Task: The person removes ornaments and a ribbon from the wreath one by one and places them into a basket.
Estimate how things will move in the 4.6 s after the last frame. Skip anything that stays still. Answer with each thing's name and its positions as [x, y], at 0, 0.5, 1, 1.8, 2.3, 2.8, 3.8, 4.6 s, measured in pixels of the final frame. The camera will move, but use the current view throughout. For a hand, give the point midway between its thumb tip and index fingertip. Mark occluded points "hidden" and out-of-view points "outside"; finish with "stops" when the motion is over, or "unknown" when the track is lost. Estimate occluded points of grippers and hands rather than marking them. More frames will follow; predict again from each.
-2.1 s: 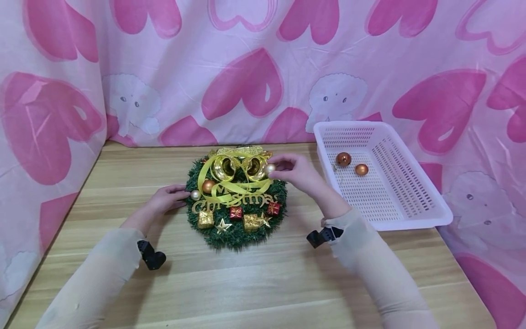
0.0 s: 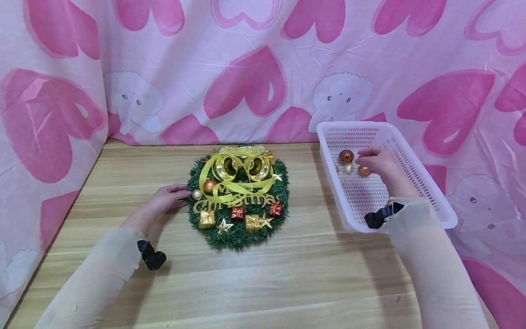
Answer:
right hand: [357, 155] [346, 146] [294, 135] [227, 154] [214, 167] [208, 177] [203, 187] [205, 184]

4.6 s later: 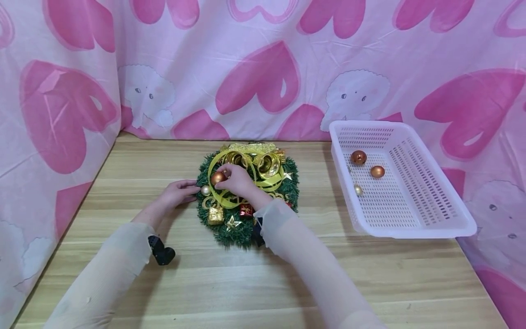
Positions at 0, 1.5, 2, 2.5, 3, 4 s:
copper ball ornament: [218, 178] [229, 162] [244, 155] [262, 149] [288, 144] [335, 144]
right hand: [214, 181] [227, 163] [241, 156] [260, 150] [287, 145] [334, 142]

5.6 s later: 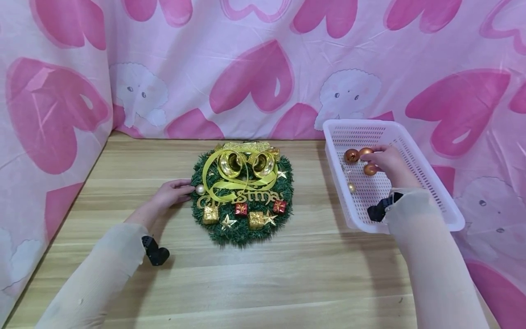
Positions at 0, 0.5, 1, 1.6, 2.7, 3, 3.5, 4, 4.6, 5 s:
copper ball ornament: [367, 154] [364, 158] [353, 177] stops
right hand: [364, 154] [366, 154] [362, 146] [306, 134] [209, 169] [201, 177] [196, 190] stops

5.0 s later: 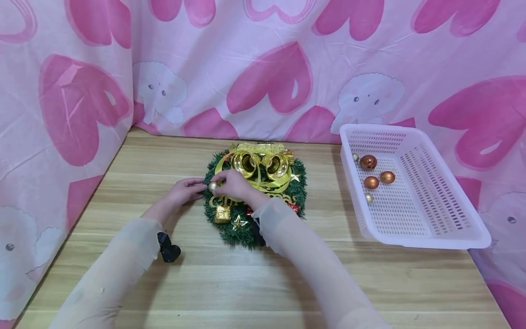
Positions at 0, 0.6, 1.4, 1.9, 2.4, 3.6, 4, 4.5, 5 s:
small pale gold ball ornament: [213, 186] [218, 178] [233, 165] [243, 159] [255, 152] [303, 135] [333, 131] [370, 135] [387, 144]
right hand: [210, 188] [214, 181] [230, 168] [240, 160] [252, 153] [302, 135] [331, 131] [367, 133] [384, 140]

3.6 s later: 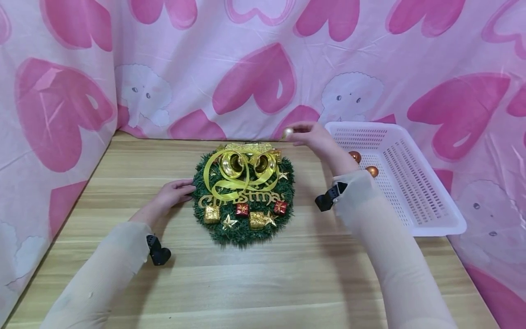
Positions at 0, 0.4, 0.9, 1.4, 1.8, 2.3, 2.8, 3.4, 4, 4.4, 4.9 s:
small pale gold ball ornament: [288, 133] [318, 129] [352, 131] [369, 139] [372, 147] [341, 153] hidden hidden hidden hidden hidden
right hand: [287, 133] [315, 128] [349, 130] [366, 136] [369, 143] [364, 138] [333, 131] [273, 160] [249, 177] [247, 182] [248, 191]

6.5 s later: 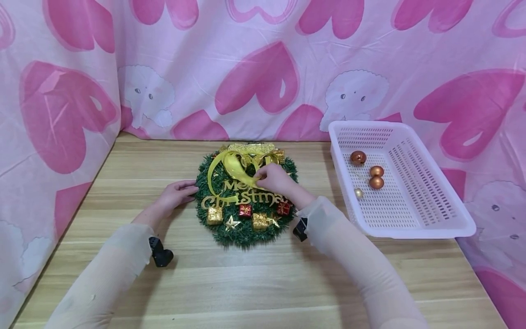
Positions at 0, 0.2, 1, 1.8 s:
yellow ribbon bow: [242, 173] [244, 165] [254, 141] hidden
right hand: [255, 184] [255, 178] [263, 147] unknown

